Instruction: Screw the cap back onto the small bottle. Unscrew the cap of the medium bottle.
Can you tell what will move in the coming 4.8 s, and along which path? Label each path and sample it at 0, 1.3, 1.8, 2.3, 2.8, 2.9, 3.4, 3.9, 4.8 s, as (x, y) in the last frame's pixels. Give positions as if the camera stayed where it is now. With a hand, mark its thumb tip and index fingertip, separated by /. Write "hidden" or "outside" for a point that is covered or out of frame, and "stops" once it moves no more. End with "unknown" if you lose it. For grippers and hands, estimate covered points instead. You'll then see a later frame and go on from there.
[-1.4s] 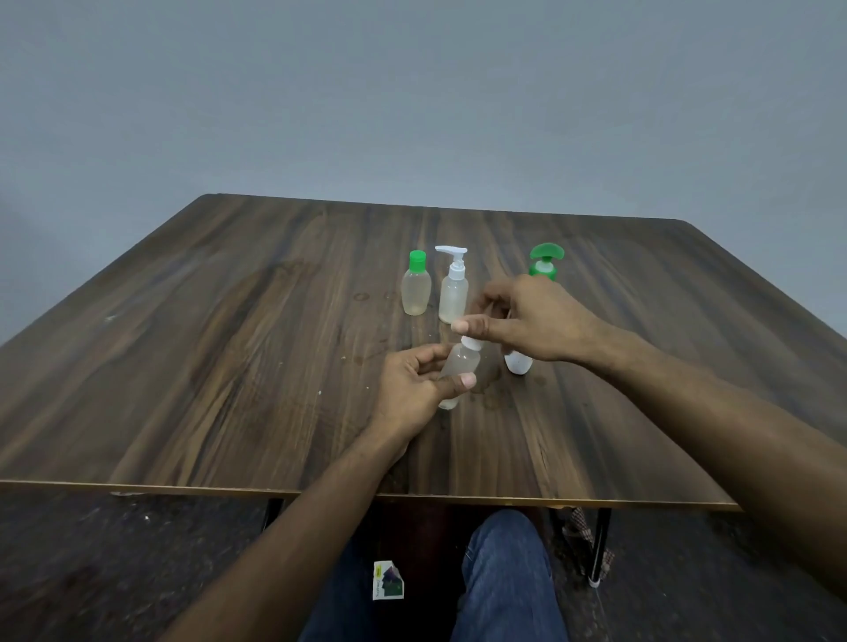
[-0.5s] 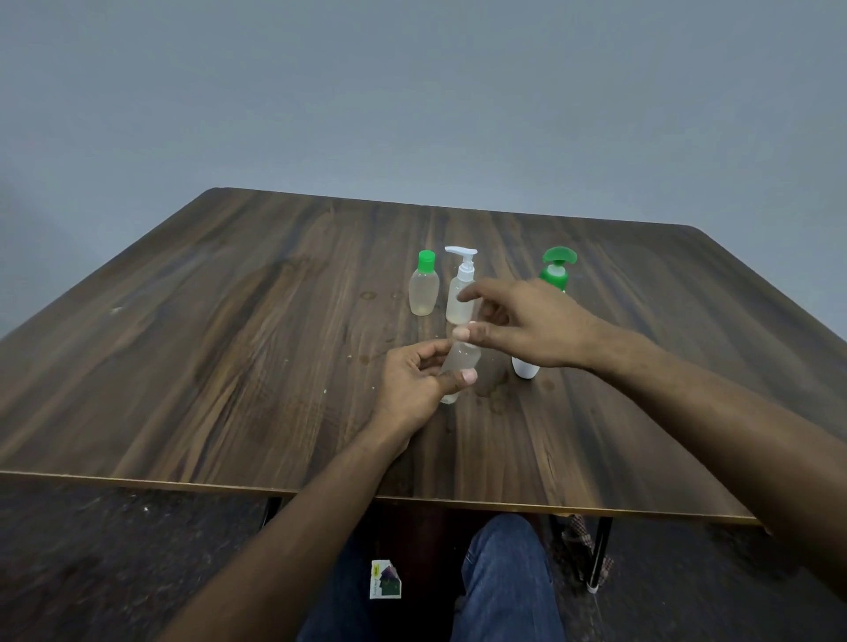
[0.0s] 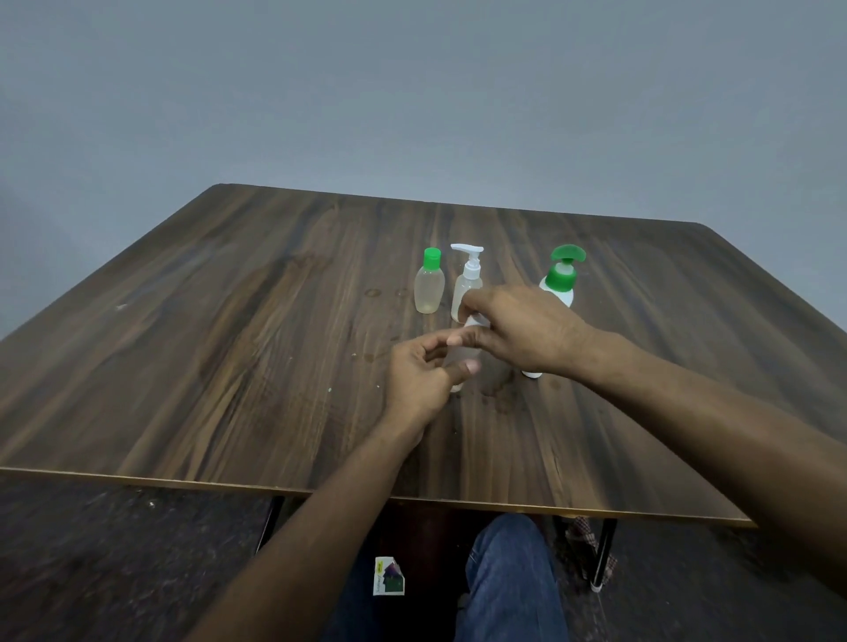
small clear bottle: (461, 360) (510, 275) (508, 295) (495, 298) (503, 287) stops
medium clear oval bottle: (429, 289) (431, 289) (431, 282) (434, 293) (447, 312) (447, 322) (445, 355) (451, 365) (462, 366)
green screw cap: (431, 257) (433, 259) (432, 248) (436, 259) (451, 273) (456, 289) (464, 321) (476, 339) (498, 345)
left hand: (478, 368)/(475, 332) (440, 296)/(426, 288) (440, 290)/(430, 280) (445, 302)/(434, 288) (458, 320)/(449, 311) (458, 330)/(452, 317) (454, 365)/(451, 334) (462, 377)/(462, 345) (460, 378)/(459, 348)
right hand: (447, 323)/(465, 316) (512, 259)/(519, 249) (509, 276)/(518, 272) (486, 274)/(509, 276) (465, 213)/(490, 223) (434, 265)/(470, 269) (438, 335)/(465, 332) (464, 349)/(482, 349) (470, 354)/(493, 361)

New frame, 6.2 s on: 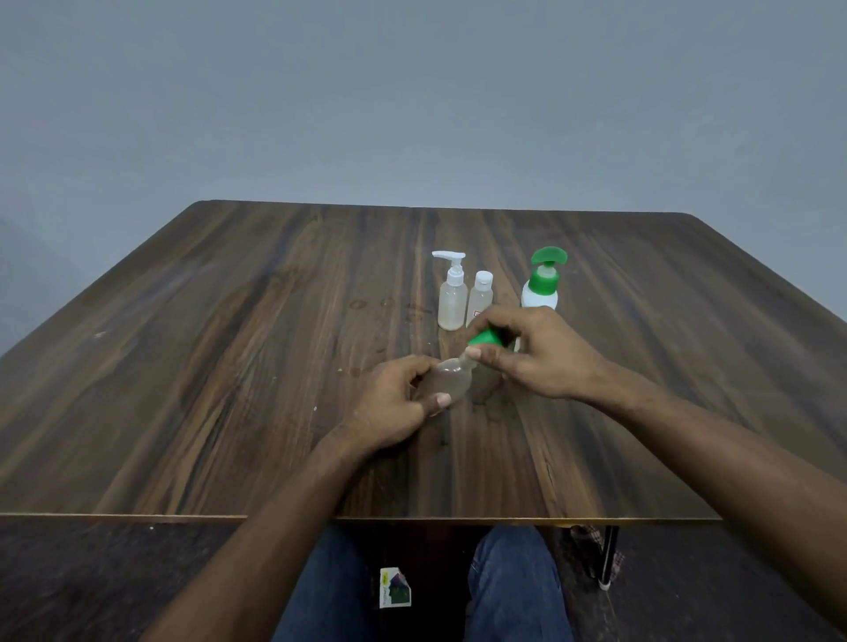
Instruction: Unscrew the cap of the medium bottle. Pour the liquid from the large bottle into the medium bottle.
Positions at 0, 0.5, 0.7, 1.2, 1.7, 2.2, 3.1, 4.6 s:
medium clear oval bottle: (446, 381) (461, 356) (475, 332) (510, 306) (516, 305) (519, 311) (517, 321) (518, 324)
green screw cap: (486, 340) (539, 402) stops
large white bottle with green pump: (537, 303) (537, 303) (537, 303) (540, 323) stops
left hand: (450, 399)/(449, 369) (467, 375)/(466, 350) (485, 346)/(482, 315) (528, 310)/(521, 299) (532, 306)/(534, 292) (532, 310)/(535, 294) (530, 319)/(533, 301) (530, 321)/(531, 301)
right hand: (463, 351)/(473, 348) (509, 416)/(535, 393) (573, 277)/(593, 311) (514, 224)/(513, 273) (526, 257)/(518, 282) (522, 262)/(517, 284) (514, 264)/(514, 287) (498, 253)/(514, 283)

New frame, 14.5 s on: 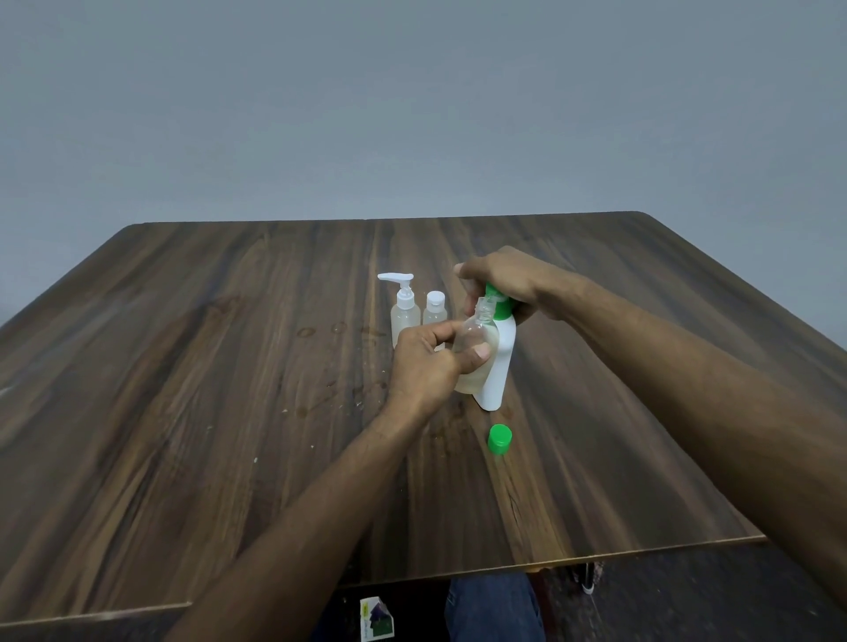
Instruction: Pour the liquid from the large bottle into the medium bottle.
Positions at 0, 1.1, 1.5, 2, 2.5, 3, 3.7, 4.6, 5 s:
right hand: (455, 267)/(469, 297) (463, 275)/(468, 301) (452, 269)/(470, 295) (448, 268)/(469, 294) (447, 266)/(468, 290) (450, 265)/(467, 293) (467, 279)/(469, 302) (454, 268)/(471, 294) (452, 265)/(469, 297)

